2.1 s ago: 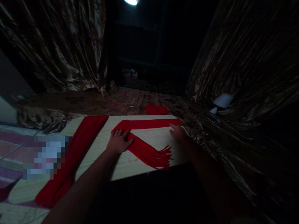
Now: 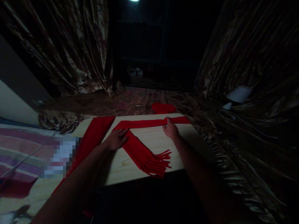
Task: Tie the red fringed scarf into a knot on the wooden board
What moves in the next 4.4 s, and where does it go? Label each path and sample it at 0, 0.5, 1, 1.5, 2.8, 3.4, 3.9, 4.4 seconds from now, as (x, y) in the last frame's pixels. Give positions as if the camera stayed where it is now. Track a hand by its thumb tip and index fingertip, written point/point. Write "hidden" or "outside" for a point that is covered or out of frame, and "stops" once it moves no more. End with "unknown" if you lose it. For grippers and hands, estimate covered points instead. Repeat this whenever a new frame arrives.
left hand: (127, 137)/(127, 129) (127, 138)/(126, 129) (127, 138)/(127, 129) (127, 138)/(127, 131) (126, 136)/(127, 133) (137, 134)/(136, 132) (131, 125)/(130, 125) unknown
right hand: (164, 125)/(168, 117) (165, 125)/(166, 119) (165, 126)/(166, 119) (165, 125)/(167, 119) (129, 162)/(132, 150) (135, 155)/(134, 150) (142, 153)/(141, 150) (144, 155)/(143, 152)

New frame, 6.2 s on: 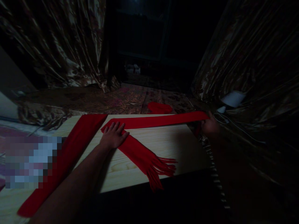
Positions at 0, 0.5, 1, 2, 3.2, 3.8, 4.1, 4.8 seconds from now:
red fringed scarf: (149, 123) (150, 125) (150, 124) (150, 125) (148, 124) (158, 134) (157, 134) (155, 136)

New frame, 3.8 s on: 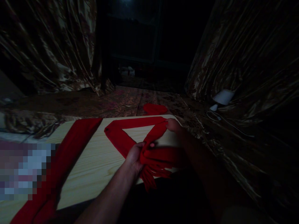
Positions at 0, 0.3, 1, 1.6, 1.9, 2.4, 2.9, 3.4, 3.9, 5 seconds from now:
red fringed scarf: (153, 134) (152, 134) (150, 136) (155, 140) (153, 140) (154, 137) (146, 139) (141, 141) (140, 138) (140, 138)
left hand: (148, 145)/(152, 141) (148, 143)/(151, 138) (142, 193)/(152, 162) (142, 161)/(144, 156) (127, 125)/(127, 128) (149, 143)/(147, 137) (128, 152)/(130, 148) (125, 135)/(126, 135) (124, 130)/(121, 127) (124, 132)/(121, 133)
right hand: (168, 125)/(165, 124) (156, 151)/(152, 141) (165, 140)/(164, 143) (172, 156)/(168, 149) (147, 180)/(135, 167) unknown

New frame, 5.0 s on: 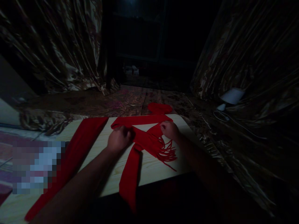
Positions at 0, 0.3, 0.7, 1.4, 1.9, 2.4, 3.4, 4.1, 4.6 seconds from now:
red fringed scarf: (146, 138) (143, 138) (142, 138) (142, 141) (143, 141) (142, 143) (141, 143) (139, 146) (142, 149)
left hand: (129, 132)/(126, 132) (140, 156)/(131, 152) (137, 157)/(136, 154) (120, 171)/(124, 163) (121, 178)/(130, 160) (126, 178)/(132, 166) (118, 188)/(123, 184) (103, 183)/(122, 169) (132, 141)/(144, 135)
right hand: (162, 126)/(159, 126) (146, 146)/(146, 138) (147, 148)/(147, 142) (152, 147)/(147, 143) (153, 140)/(148, 140) (153, 148)/(149, 149) (145, 161)/(141, 147) (143, 163)/(139, 147) (138, 177)/(133, 166)

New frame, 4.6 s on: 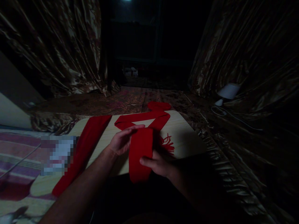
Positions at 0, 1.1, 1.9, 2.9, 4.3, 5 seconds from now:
red fringed scarf: (143, 137) (147, 134) (148, 137) (150, 137) (154, 137) (155, 131)
left hand: (133, 130)/(143, 126) (147, 145)/(149, 139) (146, 146)/(147, 138) (147, 146)/(147, 136) (147, 142)/(148, 138) (146, 139)/(145, 141)
right hand: (140, 158)/(135, 152) (137, 166)/(142, 162) (152, 143)/(146, 135) (172, 155)/(172, 154) (170, 132)/(160, 122) (189, 105)/(199, 102)

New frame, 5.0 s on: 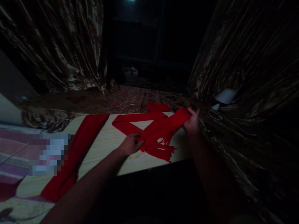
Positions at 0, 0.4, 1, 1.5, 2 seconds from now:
left hand: (144, 141)/(142, 143) (143, 139)/(143, 136) (141, 139)/(143, 133) (142, 141)/(147, 134) (141, 140)/(144, 135)
right hand: (188, 108)/(198, 106) (181, 114)/(187, 107) (181, 114)/(180, 108) (181, 97)/(180, 86) (175, 109)/(173, 105)

